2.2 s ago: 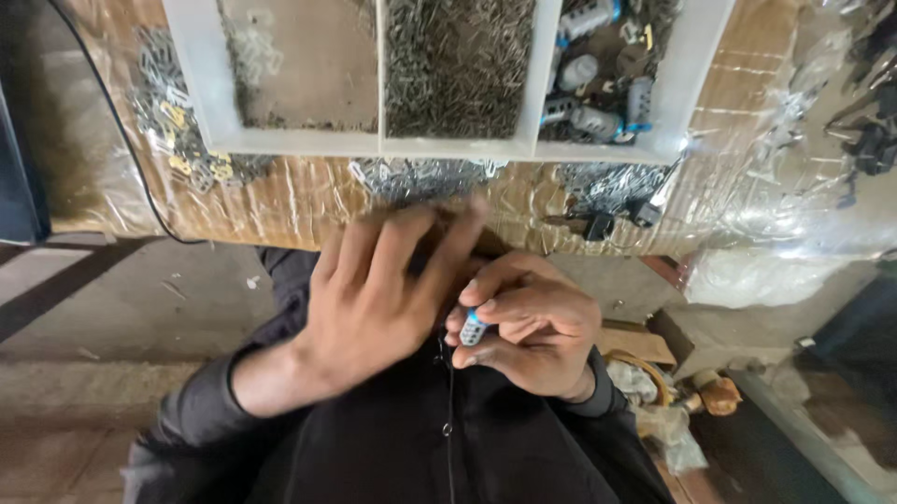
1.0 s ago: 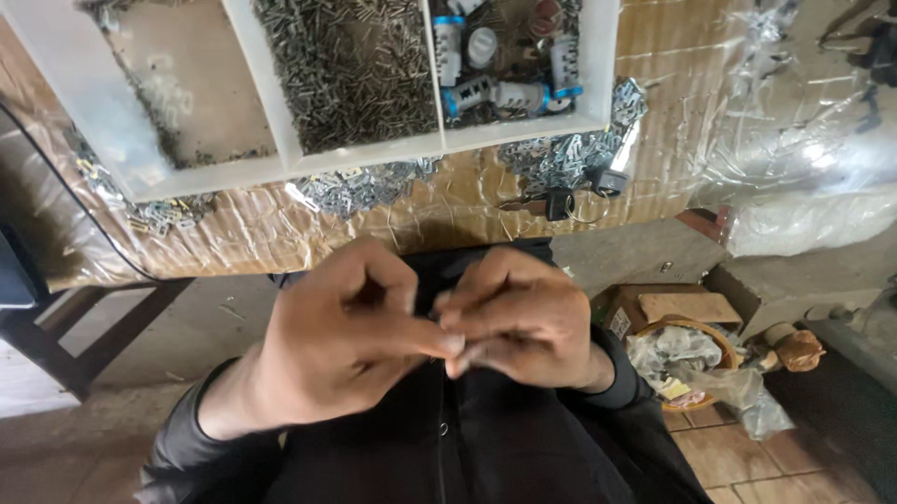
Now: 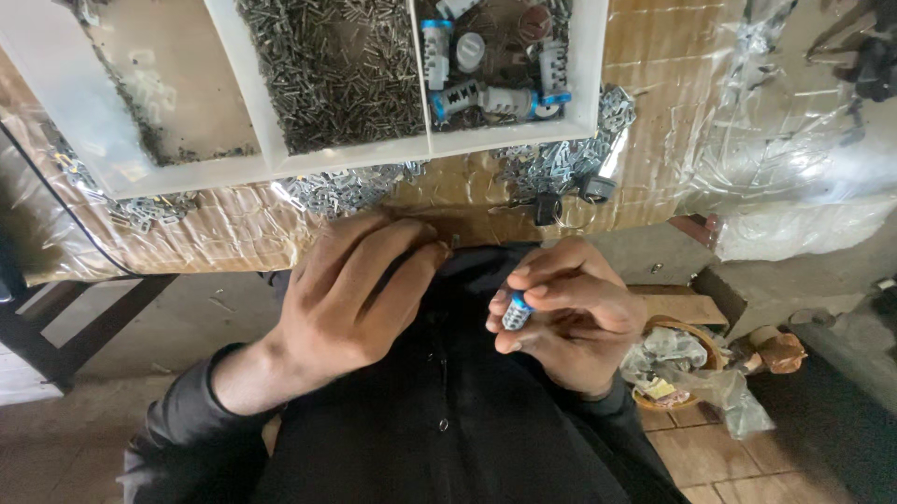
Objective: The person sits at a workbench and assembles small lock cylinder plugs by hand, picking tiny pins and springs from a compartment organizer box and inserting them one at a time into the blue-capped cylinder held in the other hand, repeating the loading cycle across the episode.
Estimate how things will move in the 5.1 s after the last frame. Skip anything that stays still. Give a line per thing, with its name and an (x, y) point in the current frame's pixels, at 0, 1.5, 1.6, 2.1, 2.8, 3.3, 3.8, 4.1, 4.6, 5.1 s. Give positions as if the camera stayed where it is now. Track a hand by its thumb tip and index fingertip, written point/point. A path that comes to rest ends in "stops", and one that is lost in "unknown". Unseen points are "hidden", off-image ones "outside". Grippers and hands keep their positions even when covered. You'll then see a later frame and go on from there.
blue-capped lock cylinder plug: (516, 312) (422, 293) (426, 303) (402, 294) (371, 314) (455, 302) (423, 295) (399, 314) (378, 345) (429, 304)
left hand: (411, 277)/(415, 261) (309, 254)/(225, 199) (317, 258)/(265, 207) (339, 312)/(317, 312) (307, 296)/(309, 288) (320, 281)/(307, 288) (397, 327)/(390, 313) (355, 332)/(336, 326) (373, 349)/(375, 345) (348, 271)/(351, 263)
right hand: (510, 338)/(530, 297) (420, 318)/(426, 266) (429, 333)/(429, 282) (404, 323)/(406, 269) (376, 352)/(364, 300) (453, 333)/(458, 275) (429, 332)/(428, 285) (402, 346)/(404, 294) (388, 357)/(383, 323) (434, 339)/(442, 284)

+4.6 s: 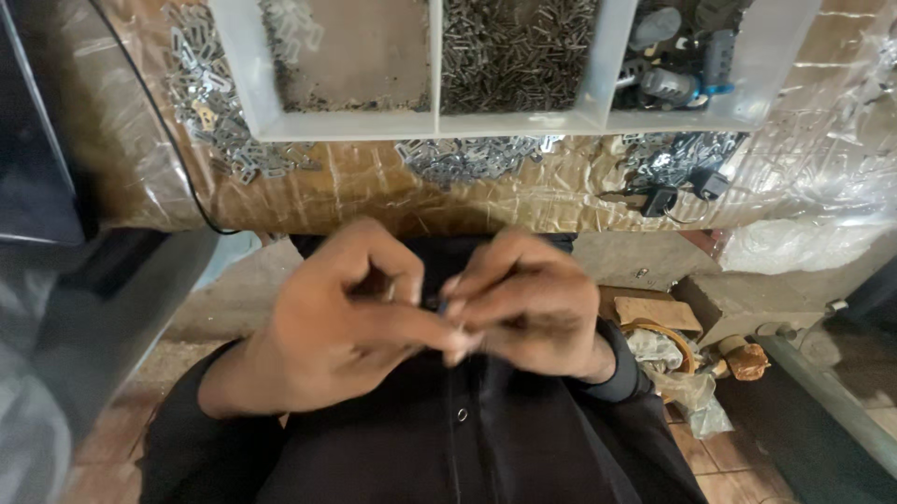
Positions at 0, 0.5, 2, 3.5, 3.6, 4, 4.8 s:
blue-capped lock cylinder plug: (460, 328) (514, 290) (507, 286) hidden hidden hidden hidden
blue-capped lock cylinder plug: hidden hidden hidden hidden hidden (690, 20) (648, 31)
left hand: (454, 331)/(465, 327) (437, 249)/(449, 241) (483, 329)/(501, 303) outside unknown
right hand: (465, 340)/(465, 305) (516, 326)/(531, 271) (502, 321)/(504, 273) (550, 219)/(597, 130) (609, 98)/(651, 24) (686, 42)/outside (667, 59)/outside

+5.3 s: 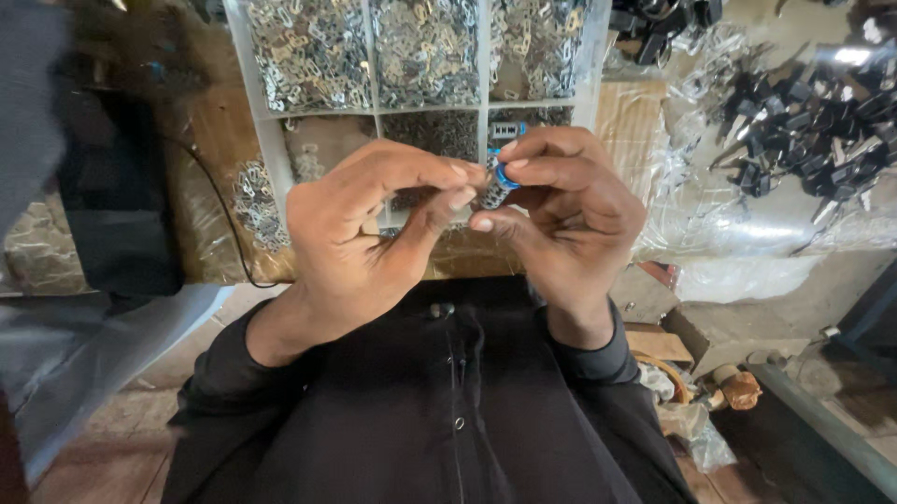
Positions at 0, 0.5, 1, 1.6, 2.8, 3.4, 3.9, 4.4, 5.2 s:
blue-capped lock cylinder plug: (498, 186) (498, 192) (490, 195) (492, 189) (503, 170) (499, 184) (490, 208) (509, 170) (496, 186)
left hand: (467, 186)/(454, 170) (469, 195)/(449, 172) (463, 197)/(443, 183) (461, 200)/(428, 184) (451, 179)/(441, 160) (473, 188)/(437, 176) (478, 209)/(446, 179) (444, 169)/(443, 145) (465, 190)/(462, 170)
right hand: (480, 209)/(515, 174) (481, 214)/(517, 174) (475, 217)/(501, 183) (480, 207)/(510, 184) (482, 195)/(520, 161) (474, 204)/(515, 188) (475, 220)/(505, 197) (491, 194)/(531, 155) (475, 202)/(518, 192)

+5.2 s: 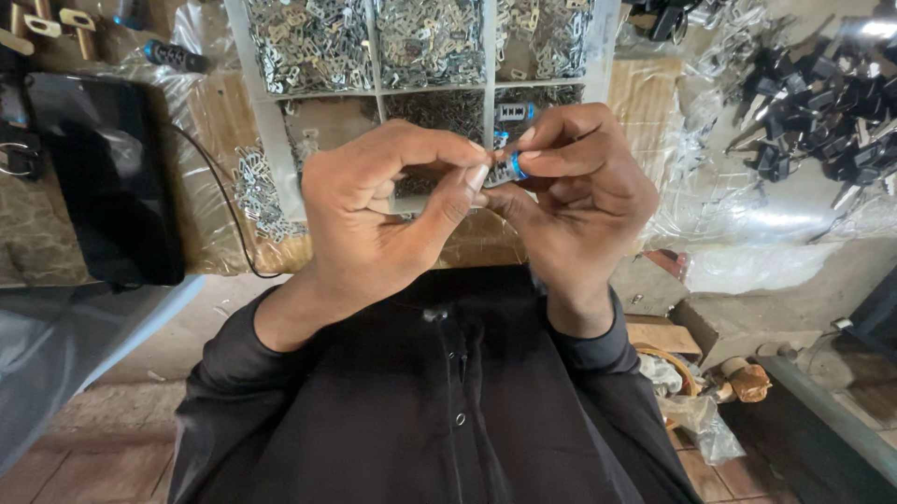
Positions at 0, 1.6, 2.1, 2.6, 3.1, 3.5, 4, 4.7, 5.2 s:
blue-capped lock cylinder plug: (503, 171) (573, 285) (701, 335) (690, 158) (721, 185) (699, 214) (566, 266) (529, 324) (486, 315)
pair of black-headed keys on a ring: hidden hidden (613, 263) (578, 235) stops
right hand: (481, 187)/(526, 176) (549, 301)/(587, 283) (662, 332)/(733, 314) (658, 162)/(708, 150) (687, 190)/(754, 177) (666, 218)/(739, 202) (543, 281)/(590, 253) (524, 339)/(538, 311) (482, 333)/(496, 304)

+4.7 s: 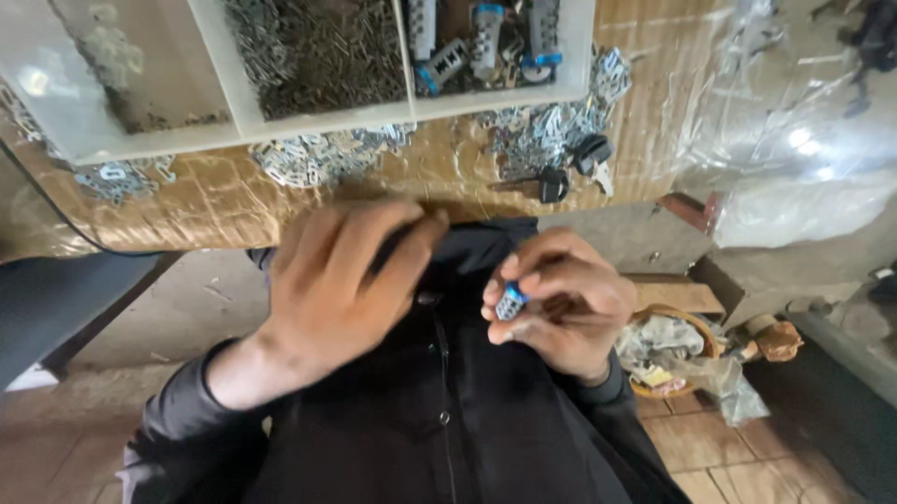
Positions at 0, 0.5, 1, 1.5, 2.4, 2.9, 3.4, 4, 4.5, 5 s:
blue-capped lock cylinder plug: (510, 301) (451, 291) (457, 312) (449, 297) (427, 292) (416, 338) (536, 310) (456, 282) (422, 295) (466, 307)
left hand: (410, 251)/(431, 228) (370, 227)/(372, 187) (394, 245)/(392, 192) (337, 234)/(341, 223) (393, 299)/(401, 291) (400, 340)/(387, 305) (443, 232)/(444, 223) (430, 301)/(423, 300) (394, 293)/(382, 261) (423, 223)/(417, 152)
right hand: (504, 321)/(521, 283) (447, 315)/(463, 277) (448, 331)/(471, 295) (442, 320)/(460, 286) (441, 307)/(437, 268) (425, 353)/(418, 310) (521, 342)/(547, 285) (453, 322)/(464, 268) (425, 336)/(426, 288) (470, 333)/(482, 287)

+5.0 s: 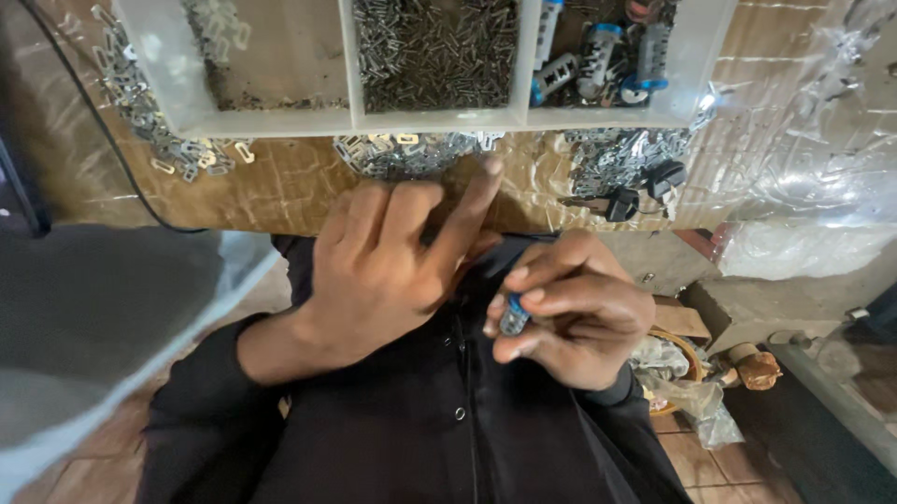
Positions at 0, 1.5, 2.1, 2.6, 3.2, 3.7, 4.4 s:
blue-capped lock cylinder plug: (513, 315) (518, 295) (499, 294) (498, 290) (512, 302) (508, 287) (492, 279)
left hand: (483, 229)/(499, 160) (435, 238)/(453, 209) (404, 272)/(421, 255) (497, 305)/(510, 294) (515, 317)/(528, 277) (527, 312)/(514, 293) (504, 304)/(481, 278)
right hand: (514, 341)/(532, 297) (511, 326)/(538, 280) (489, 328)/(512, 267) (508, 314)/(508, 271) (505, 336)/(523, 283) (499, 326)/(521, 272) (479, 323)/(500, 267)

